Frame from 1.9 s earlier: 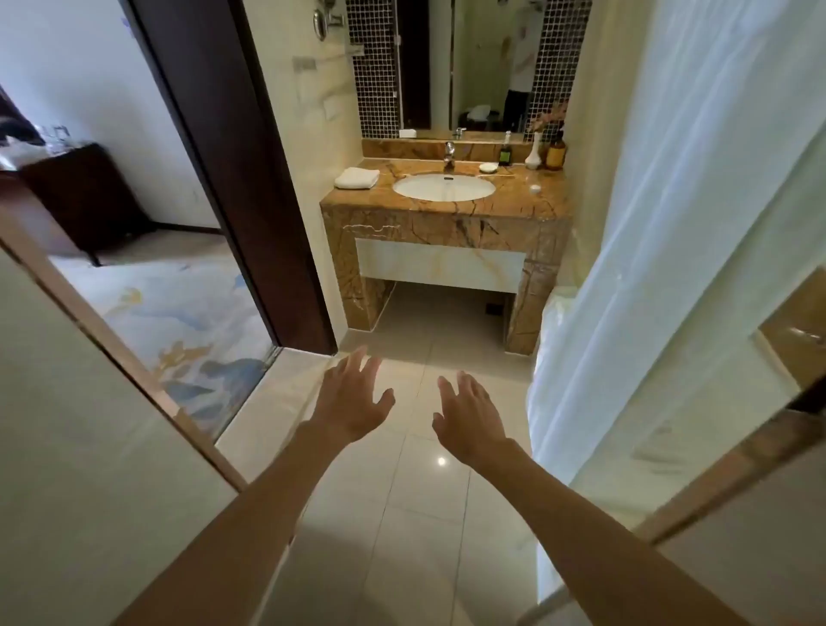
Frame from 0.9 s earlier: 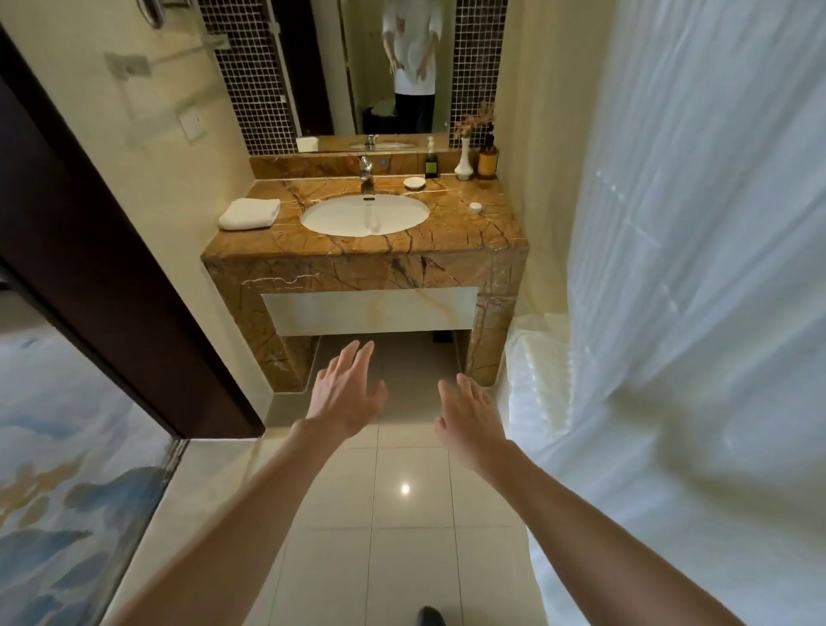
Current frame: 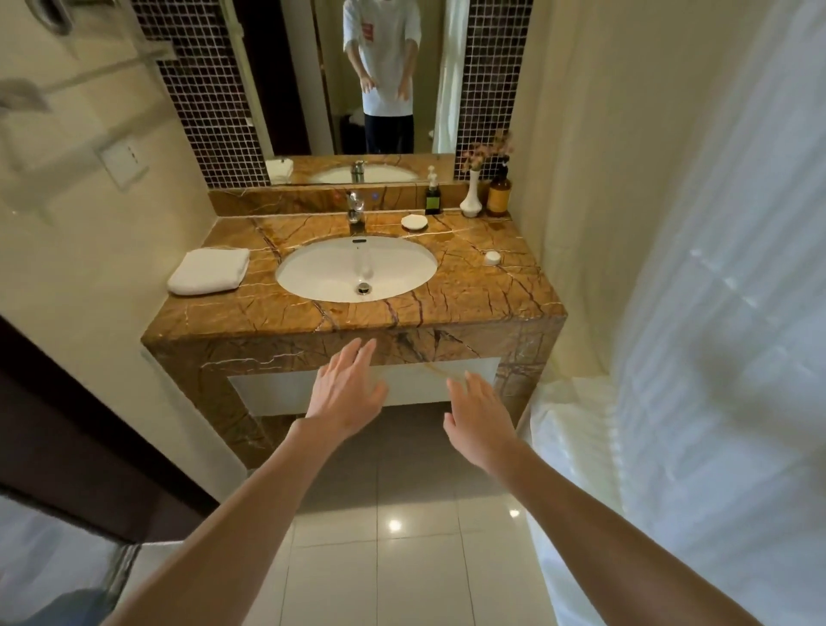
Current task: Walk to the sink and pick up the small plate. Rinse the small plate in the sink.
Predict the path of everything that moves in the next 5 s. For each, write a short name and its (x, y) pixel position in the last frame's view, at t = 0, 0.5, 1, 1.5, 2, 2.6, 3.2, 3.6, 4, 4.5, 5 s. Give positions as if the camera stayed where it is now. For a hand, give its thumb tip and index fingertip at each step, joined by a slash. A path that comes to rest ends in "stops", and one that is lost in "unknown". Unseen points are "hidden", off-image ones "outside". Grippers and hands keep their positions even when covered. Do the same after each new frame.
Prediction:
small white plate: (414, 222) (414, 222) (414, 222) (414, 222) (414, 222) (414, 222) (414, 222) (416, 222) (415, 226) (404, 235) (391, 245)
left hand: (382, 382)/(370, 336) (411, 305)/(404, 277) (423, 255)/(415, 235) (438, 232)/(433, 218) (455, 235)/(451, 224) (417, 220)/(412, 219) (405, 221)/(408, 225) (405, 226)/(409, 224) (404, 231)/(406, 228) (397, 243)/(396, 242) (394, 253)/(394, 249)
right hand: (445, 411)/(450, 374) (452, 333)/(458, 304) (452, 272)/(454, 253) (458, 242)/(458, 231) (470, 245)/(470, 235) (443, 223)/(443, 218) (433, 213)/(434, 218) (430, 219)/(429, 225) (430, 224)/(428, 226) (419, 229)/(420, 227) (392, 230)/(398, 236)

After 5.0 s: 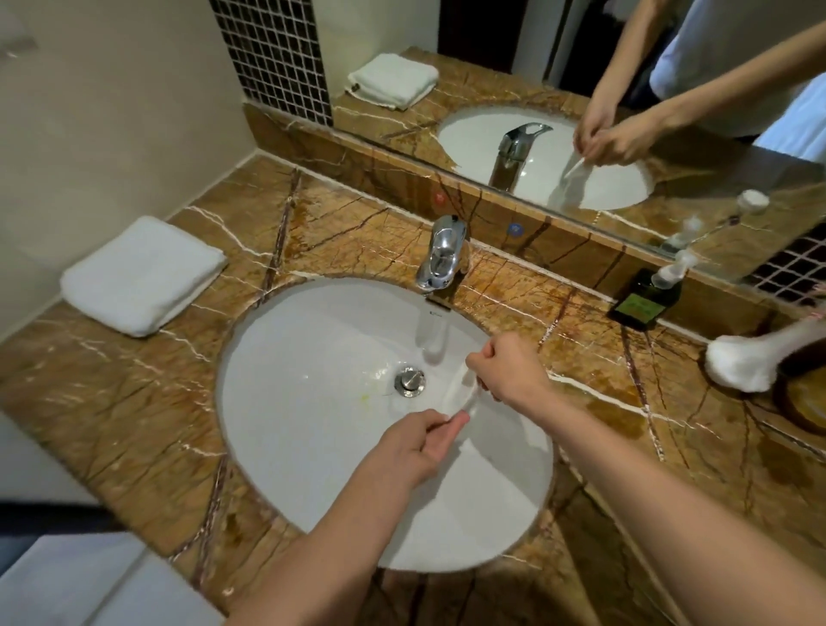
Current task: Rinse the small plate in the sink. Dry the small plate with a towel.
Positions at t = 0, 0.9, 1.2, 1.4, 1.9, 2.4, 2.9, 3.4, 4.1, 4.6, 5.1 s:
small white plate: (461, 394) (342, 379) (276, 360) (253, 348) (242, 318) (238, 279) (240, 274) (196, 280) (201, 263) (191, 258) (196, 271)
white hand towel: (143, 275) (143, 275) (143, 275) (143, 275) (143, 275) (143, 275) (159, 285) (170, 284) (157, 280) stops
left hand: (454, 421)/(455, 416) (301, 383)/(309, 383) (246, 331)/(255, 338) (229, 309)/(234, 325) (215, 281)/(212, 298) (164, 259)/(162, 246) (156, 253)/(162, 252) (169, 278)/(202, 247) (162, 276)/(189, 230) (181, 272)/(186, 253) (152, 306)/(167, 277)
right hand: (482, 361)/(485, 386) (367, 359)/(359, 361) (288, 327)/(284, 330) (271, 330)/(267, 340) (267, 307)/(258, 313) (263, 278)/(257, 278) (262, 276)/(259, 275) (211, 275)/(207, 275) (216, 262)/(213, 269) (203, 277)/(194, 270) (194, 258)/(196, 266)

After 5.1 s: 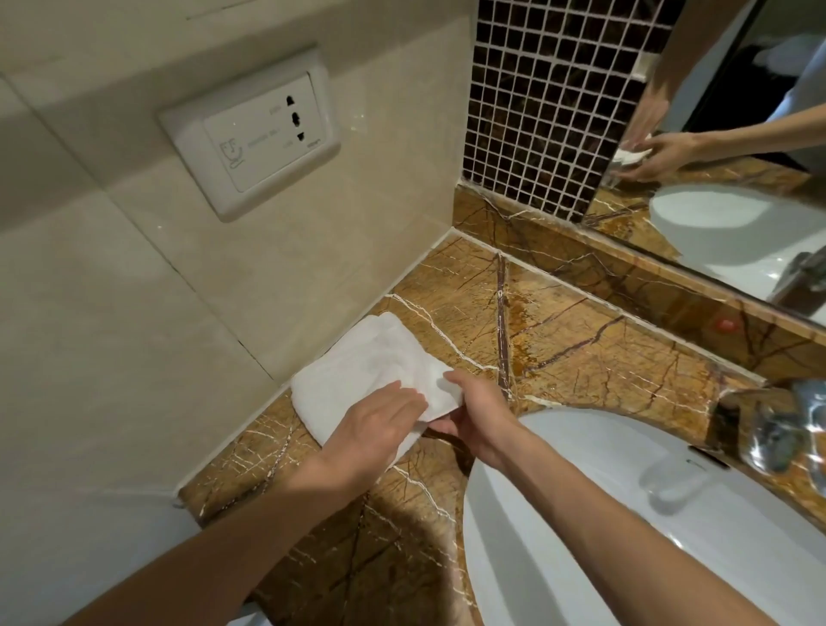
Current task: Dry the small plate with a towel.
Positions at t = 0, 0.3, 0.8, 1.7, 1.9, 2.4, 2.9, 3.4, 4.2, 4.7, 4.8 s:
small white plate: (430, 391) (432, 392) (430, 398) (443, 406) (447, 406) (443, 408) (436, 405) (434, 402) (452, 405) (447, 384) (429, 389)
left hand: (394, 439)/(417, 408) (399, 435)/(413, 399) (408, 435)/(426, 421) (433, 429)/(451, 397) (429, 431)/(451, 405) (436, 426)/(453, 385) (411, 429)/(440, 412) (439, 424)/(449, 394) (431, 432)/(441, 405) (409, 372)/(416, 377) (409, 386)/(400, 385)
right hand: (438, 381)/(431, 385) (448, 388)/(438, 390) (449, 392)/(448, 403) (474, 389)/(464, 417) (478, 396)/(467, 419) (473, 394)/(464, 418) (456, 399)/(445, 408) (463, 400)/(458, 415) (477, 408)/(464, 401) (476, 376)/(464, 364) (458, 378)/(443, 371)

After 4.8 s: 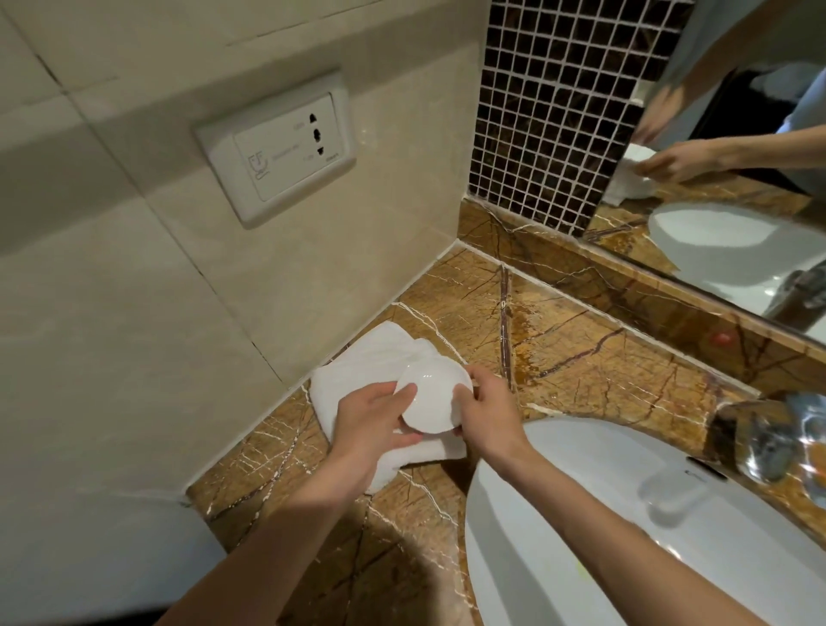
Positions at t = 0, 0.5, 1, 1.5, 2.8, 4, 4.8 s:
small white plate: (434, 394) (385, 379) (363, 401) (356, 402) (341, 409) (353, 414) (349, 423)
white hand towel: (381, 400) (381, 400) (392, 401) (388, 397) (394, 393) (400, 396) (401, 398)
left hand: (414, 390)/(405, 389) (378, 357)/(392, 373) (356, 381)/(359, 383) (357, 382)/(372, 380) (320, 402)/(350, 399) (325, 410)/(360, 403) (318, 421)/(353, 407)
right hand: (461, 383)/(448, 376) (400, 372)/(397, 348) (409, 369)/(420, 358) (367, 366)/(363, 383) (357, 429)/(349, 445) (380, 444)/(372, 431) (381, 435)/(371, 431)

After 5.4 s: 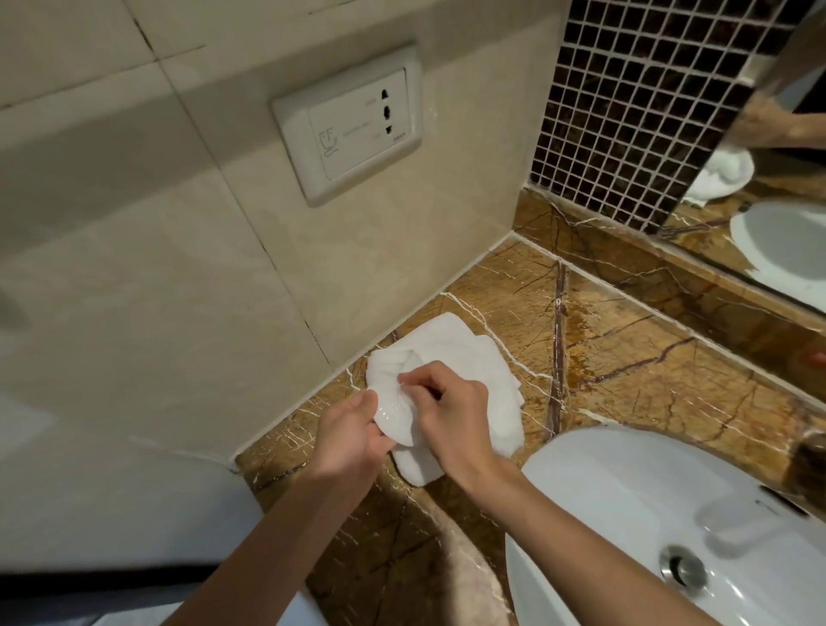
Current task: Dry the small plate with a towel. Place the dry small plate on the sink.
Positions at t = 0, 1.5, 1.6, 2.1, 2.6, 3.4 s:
small white plate: (399, 409) (762, 538) outside outside outside outside
white hand towel: (448, 391) (407, 372) stops
left hand: (372, 391)/(396, 386) (704, 529)/(734, 517) (764, 581)/(804, 577) outside outside outside
right hand: (412, 384)/(403, 382) (804, 579)/(822, 558) outside outside outside outside

